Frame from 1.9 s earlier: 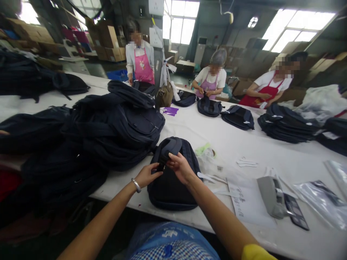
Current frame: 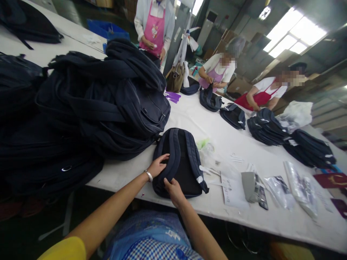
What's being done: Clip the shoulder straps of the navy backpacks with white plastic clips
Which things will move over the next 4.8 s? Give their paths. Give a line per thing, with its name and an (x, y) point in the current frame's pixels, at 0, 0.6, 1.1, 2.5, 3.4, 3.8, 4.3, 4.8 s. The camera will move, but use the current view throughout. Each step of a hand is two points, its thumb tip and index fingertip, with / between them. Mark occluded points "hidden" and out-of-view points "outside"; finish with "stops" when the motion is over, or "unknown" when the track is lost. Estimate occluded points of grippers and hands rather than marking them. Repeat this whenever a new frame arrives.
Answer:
navy backpack: (178, 162) (176, 161) (177, 160) (178, 166) (182, 168) (179, 170) (186, 166) (184, 168)
white plastic clip: (204, 170) (204, 170) (204, 170) (204, 170) (204, 170) (204, 170) (208, 163) hidden
left hand: (166, 166)/(169, 155) (162, 163)/(165, 155) (165, 169)/(164, 169) (164, 177)/(161, 172) (170, 180)/(164, 174) (168, 183)/(160, 177) (174, 182)/(167, 177) unknown
right hand: (165, 178)/(163, 176) (167, 177)/(165, 174) (166, 174)/(165, 172) (161, 183)/(162, 183) (174, 183)/(170, 180) (204, 170)/(199, 169) (212, 166)/(209, 167) (170, 186)/(168, 181)

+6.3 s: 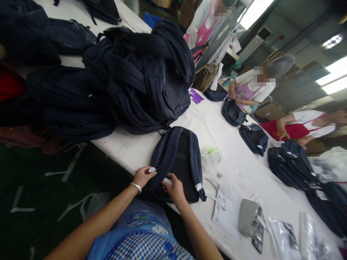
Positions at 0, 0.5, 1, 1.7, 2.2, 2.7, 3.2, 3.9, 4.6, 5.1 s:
left hand: (157, 172)/(155, 170) (157, 172)/(155, 170) (159, 172)/(158, 170) (158, 173)/(159, 172) (160, 174)/(159, 173) (158, 171)/(157, 172) (156, 166)/(155, 168) (161, 172)/(159, 171) (163, 178)/(163, 169) (161, 174)/(162, 172)
right hand: (164, 181)/(164, 176) (165, 180)/(161, 178) (162, 173)/(160, 173) (161, 173)/(158, 175) (159, 174)/(157, 176) (159, 175)/(157, 172) (164, 175)/(160, 174) (165, 170)/(165, 173) stops

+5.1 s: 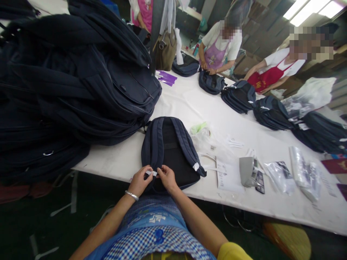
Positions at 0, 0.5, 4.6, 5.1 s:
navy backpack: (170, 153) (170, 153) hidden (203, 96)

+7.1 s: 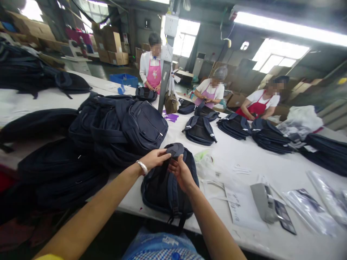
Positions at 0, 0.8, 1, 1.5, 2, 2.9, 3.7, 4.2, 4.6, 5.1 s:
navy backpack: (169, 182) (172, 175) (175, 171) (172, 170) (168, 170) (168, 168) (171, 167) (173, 166) (174, 170) (173, 172)
left hand: (172, 155)/(175, 153) (166, 154)/(164, 152) (165, 149)/(164, 149) (151, 163)/(151, 166) (151, 171)/(152, 174) (156, 175)/(154, 180) (155, 167)/(156, 172) (160, 167)/(158, 170) (157, 168)/(160, 170) (156, 173)/(158, 171)
right hand: (180, 156)/(169, 154) (176, 139)/(175, 138) (177, 136)/(175, 136) (173, 140)/(172, 140) (169, 142)/(169, 143) (176, 138)/(175, 138) (172, 136)/(172, 137) (173, 142)/(172, 143) (160, 168)/(160, 169) (157, 177)/(156, 178)

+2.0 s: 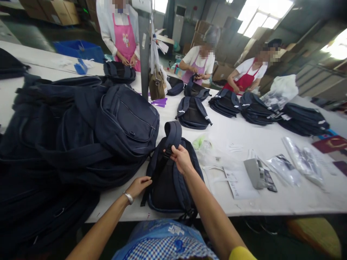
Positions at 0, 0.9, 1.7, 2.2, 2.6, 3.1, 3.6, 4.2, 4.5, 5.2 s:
navy backpack: (175, 177) (175, 175) (178, 174) (181, 174) (181, 174) (178, 174) (176, 175) (175, 174) (176, 174) (180, 174)
left hand: (154, 180)/(154, 180) (160, 183)/(159, 188) (157, 175)/(159, 177) (164, 175)/(162, 177) (160, 173)/(163, 174) (159, 178)/(160, 174) (162, 183)/(163, 174) (160, 182)/(161, 180) (161, 180)/(160, 181) (165, 186)/(165, 178)
right hand: (172, 145)/(171, 145) (178, 137)/(176, 137) (174, 137)/(174, 137) (178, 147)/(177, 148) (165, 178)/(164, 178) (162, 186)/(160, 185) (165, 186)/(163, 186) (154, 192)/(155, 193) unknown

